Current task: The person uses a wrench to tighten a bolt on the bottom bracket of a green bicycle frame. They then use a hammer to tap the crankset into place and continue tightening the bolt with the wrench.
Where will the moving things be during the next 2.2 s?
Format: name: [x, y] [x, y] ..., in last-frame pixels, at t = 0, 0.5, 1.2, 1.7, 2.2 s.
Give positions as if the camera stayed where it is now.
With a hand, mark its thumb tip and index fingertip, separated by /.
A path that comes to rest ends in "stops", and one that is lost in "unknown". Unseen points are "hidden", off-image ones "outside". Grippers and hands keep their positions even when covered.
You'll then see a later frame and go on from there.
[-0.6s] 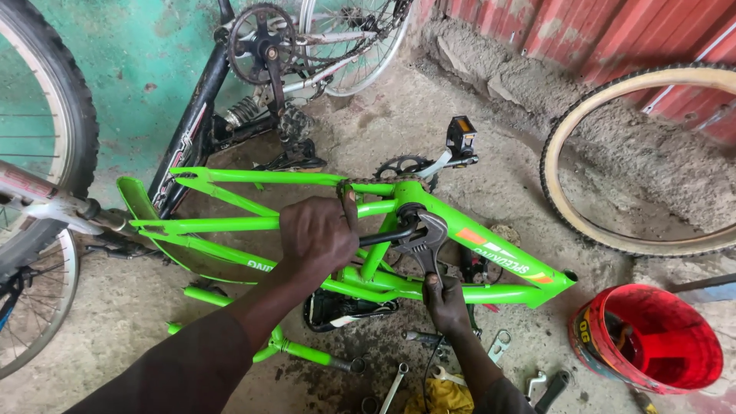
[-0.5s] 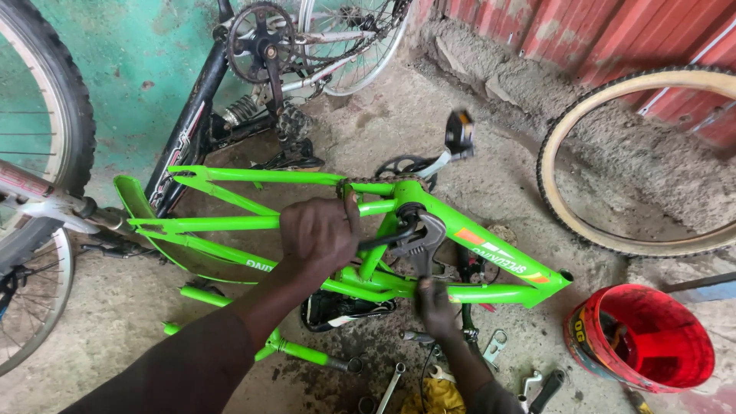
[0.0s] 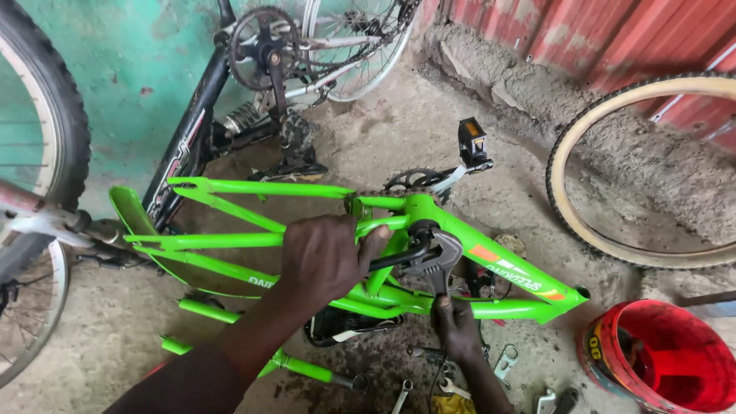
adjustable steel wrench: [439, 266] [455, 258] [447, 257] stops
left hand: [381, 230]/[344, 246] [378, 221]/[342, 244] [358, 202]/[347, 240] [354, 200]/[348, 244] [353, 198]/[346, 241]
right hand: [441, 300]/[439, 328] [473, 283]/[470, 277] [457, 281]/[458, 305] [451, 283]/[450, 311] [449, 285]/[446, 315]

